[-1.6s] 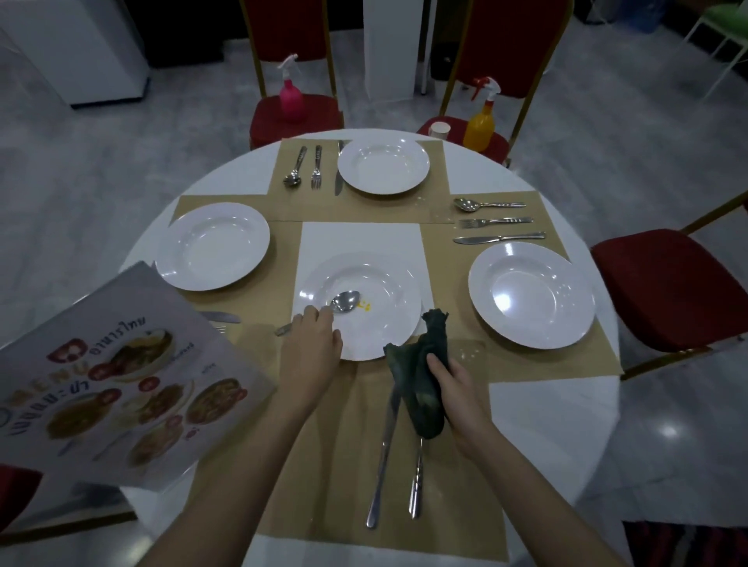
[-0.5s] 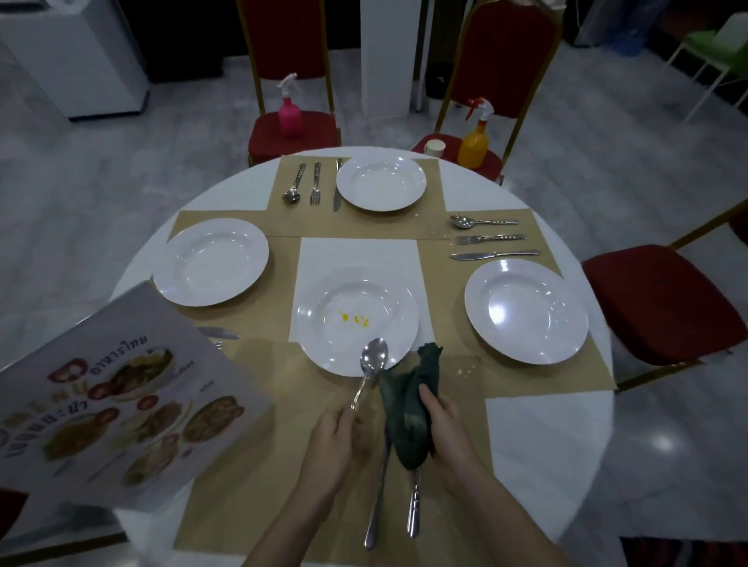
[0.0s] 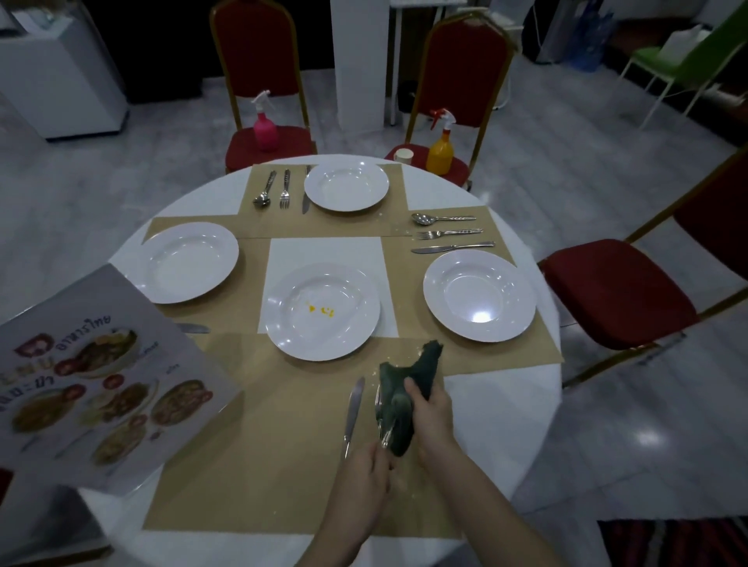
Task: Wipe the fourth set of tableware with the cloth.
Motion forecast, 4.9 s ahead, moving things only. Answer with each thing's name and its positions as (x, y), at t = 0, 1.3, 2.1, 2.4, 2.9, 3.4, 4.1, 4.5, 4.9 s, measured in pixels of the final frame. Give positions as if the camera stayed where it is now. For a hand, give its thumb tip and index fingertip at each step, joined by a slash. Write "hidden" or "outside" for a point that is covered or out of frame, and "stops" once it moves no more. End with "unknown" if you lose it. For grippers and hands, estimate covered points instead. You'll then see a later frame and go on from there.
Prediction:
dark green cloth: (403, 395) (394, 371) (377, 385) (404, 378) (436, 383) (401, 404) (424, 393) (429, 391) (474, 405)
metal spoon: (387, 437) (375, 415) (381, 414) (384, 413) (377, 387) (385, 407) (390, 404) (405, 404) (398, 410)
left hand: (380, 449)/(387, 473) (371, 419)/(382, 442) (362, 416)/(376, 431) (381, 426)/(388, 389) (352, 421)/(366, 440) (371, 434)/(383, 431) (374, 434)/(387, 435) (390, 431)/(402, 443) (388, 452)/(394, 447)
right hand: (406, 379)/(404, 379) (388, 361)/(385, 366) (373, 378)/(368, 382) (403, 361)/(401, 363) (436, 364)/(428, 373) (403, 384)/(393, 389) (431, 371)/(417, 379) (429, 369)/(420, 383) (478, 388)/(468, 395)

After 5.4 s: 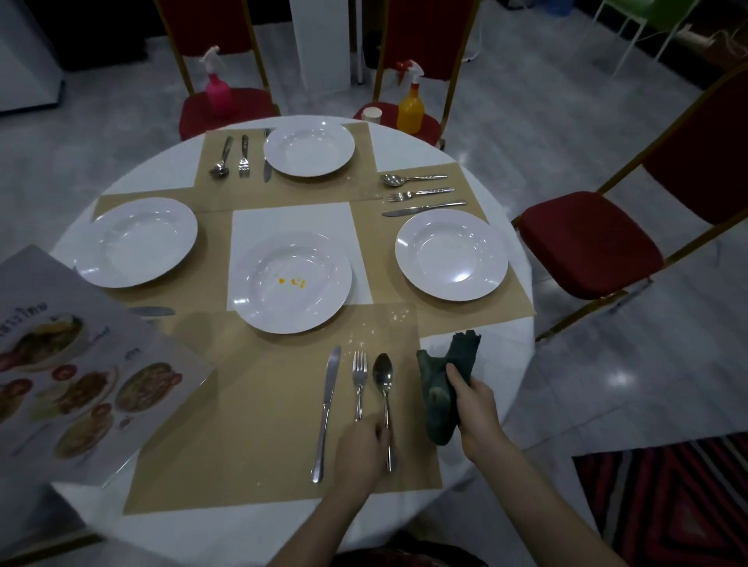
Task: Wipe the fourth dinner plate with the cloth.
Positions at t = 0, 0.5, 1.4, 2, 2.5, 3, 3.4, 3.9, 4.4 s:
dark green cloth: (444, 386) (382, 339) (280, 300) (319, 313) (321, 335) (357, 382) (354, 327) (317, 339) (325, 350)
metal spoon: (387, 407) (376, 438) stops
white dinner plate: (292, 282) (292, 282) (295, 297) (311, 335) (345, 360) (338, 370) (346, 373) (356, 371) (352, 373)
left hand: (381, 420)/(384, 433) (280, 364)/(291, 373) (268, 336)/(278, 322) (282, 373)/(294, 372) (305, 400)/(316, 391) (300, 404)/(311, 401) (302, 402)/(313, 393) (309, 402)/(324, 395) (312, 400)/(324, 397)
right hand: (446, 366)/(439, 371) (383, 332)/(381, 322) (312, 320)/(282, 302) (337, 321)/(321, 305) (345, 348)/(323, 329) (380, 388)/(366, 373) (370, 338)/(352, 307) (341, 370)/(321, 339) (340, 378)/(330, 345)

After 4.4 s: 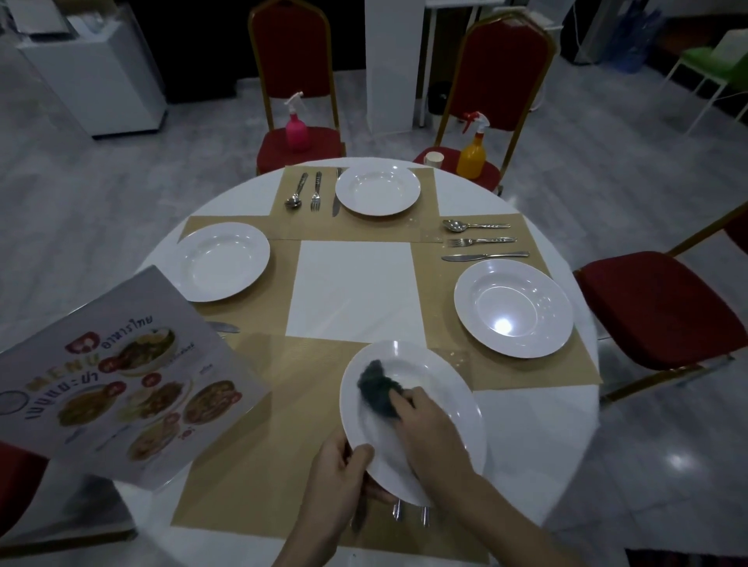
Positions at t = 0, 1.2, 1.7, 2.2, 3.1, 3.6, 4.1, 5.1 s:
dark green cloth: (381, 392) (380, 397) (395, 396) (404, 371) (393, 437) (413, 369) (363, 434) (417, 415)
white dinner plate: (413, 423) (401, 411) (387, 414) (393, 416) (389, 431) (388, 437) (397, 448) (315, 439)
left hand: (369, 443)/(380, 442) (354, 437)/(367, 435) (340, 440)/(351, 433) (341, 439)/(340, 422) (331, 448)/(330, 431) (321, 447)/(323, 428) (337, 456)/(335, 441) (266, 475)/(264, 460)
right hand: (393, 423)/(385, 387) (397, 415)/(385, 393) (410, 406)/(396, 386) (427, 376)/(419, 366) (414, 448)/(402, 429) (450, 380)/(431, 362) (383, 460)/(373, 430) (412, 411)/(402, 392)

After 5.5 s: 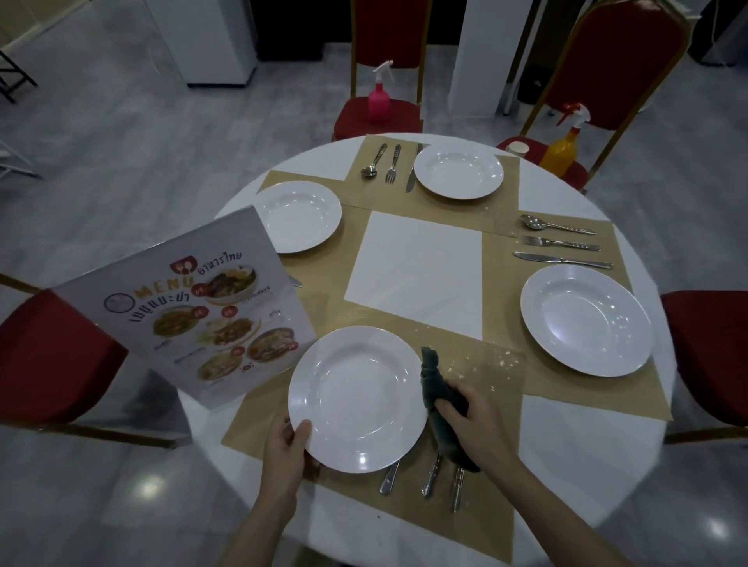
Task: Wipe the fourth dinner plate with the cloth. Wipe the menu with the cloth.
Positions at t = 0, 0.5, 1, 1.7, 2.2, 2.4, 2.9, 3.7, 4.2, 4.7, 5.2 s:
dark green cloth: (443, 407) (436, 406) (361, 376) (372, 375) (390, 385) (341, 336) (218, 330) (192, 333) (186, 375) (201, 395) (186, 315)
menu in acrylic stand: (208, 311) (208, 311) (208, 311) (208, 311) (208, 311) (208, 311) (223, 312) (222, 298) stops
left hand: (307, 422)/(312, 417) (308, 423)/(310, 417) (315, 424)/(312, 420) (316, 420)/(315, 416) (272, 400)/(272, 415) (198, 356)/(202, 360) (121, 286)/(117, 240) (103, 258)/(121, 215) (109, 256)/(122, 214) (117, 264)/(121, 215) (109, 260)/(116, 212)
right hand: (437, 400)/(433, 386) (430, 400)/(425, 385) (378, 398)/(361, 380) (397, 390)/(378, 357) (394, 385)/(384, 367) (340, 334)/(330, 306) (230, 340)/(210, 302) (225, 349)/(203, 314) (212, 376)/(182, 373) (216, 391)/(205, 390) (200, 318)/(198, 306)

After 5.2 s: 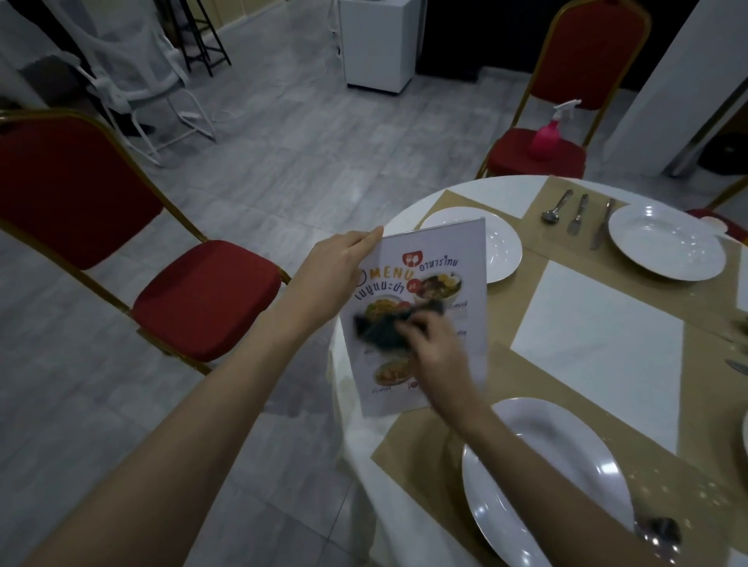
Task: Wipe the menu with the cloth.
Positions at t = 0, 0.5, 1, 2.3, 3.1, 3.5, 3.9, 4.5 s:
dark green cloth: (390, 327) (443, 226) (443, 306) (445, 286) (476, 292) (441, 352) (471, 323) (463, 324)
left hand: (358, 261)/(378, 218) (363, 258)/(386, 216) (365, 257)/(385, 214) (374, 271)/(396, 230) (370, 278)/(391, 237) (367, 272)/(389, 230) stops
right hand: (404, 335)/(401, 321) (473, 243)/(468, 217) (463, 324)/(462, 300) (466, 302)/(465, 275) (485, 302)/(491, 281) (446, 361)/(449, 346) (477, 328)/(483, 315) (470, 336)/(473, 328)

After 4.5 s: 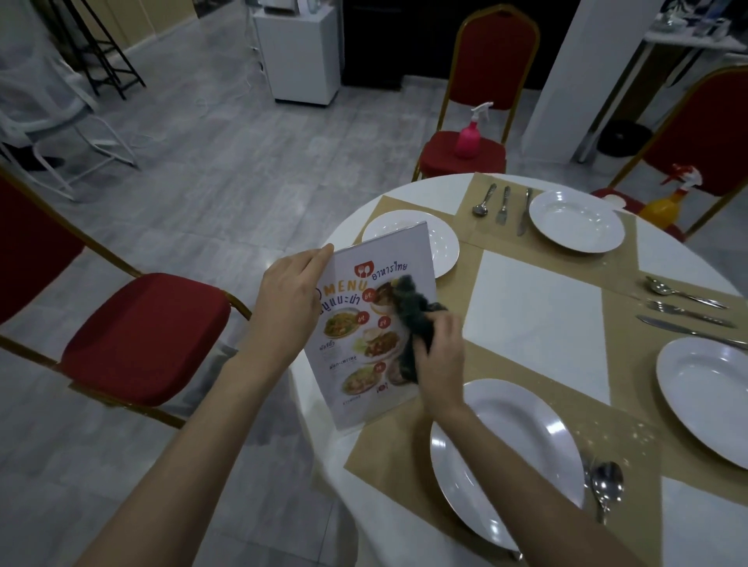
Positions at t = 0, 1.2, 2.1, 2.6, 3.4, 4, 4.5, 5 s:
dark green cloth: (413, 320) (364, 437) (388, 450) (388, 450) (388, 450) (388, 450) (388, 450) (398, 453)
menu in acrylic stand: (369, 324) (377, 326) (385, 329) (536, 253) (592, 267) stops
left hand: (313, 287)/(325, 245) (312, 291)/(327, 246) (324, 313)/(313, 297) (481, 208)/(473, 207) (558, 210)/(550, 212) (564, 237)/(558, 212) (523, 293)/(512, 274) (387, 420)/(389, 406)
right hand: (419, 331)/(421, 323) (376, 448)/(377, 434) (449, 311)/(454, 306) (604, 262)/(609, 264) (648, 283)/(654, 289) (650, 292)/(648, 271) (627, 317)/(636, 302) (421, 439)/(423, 418)

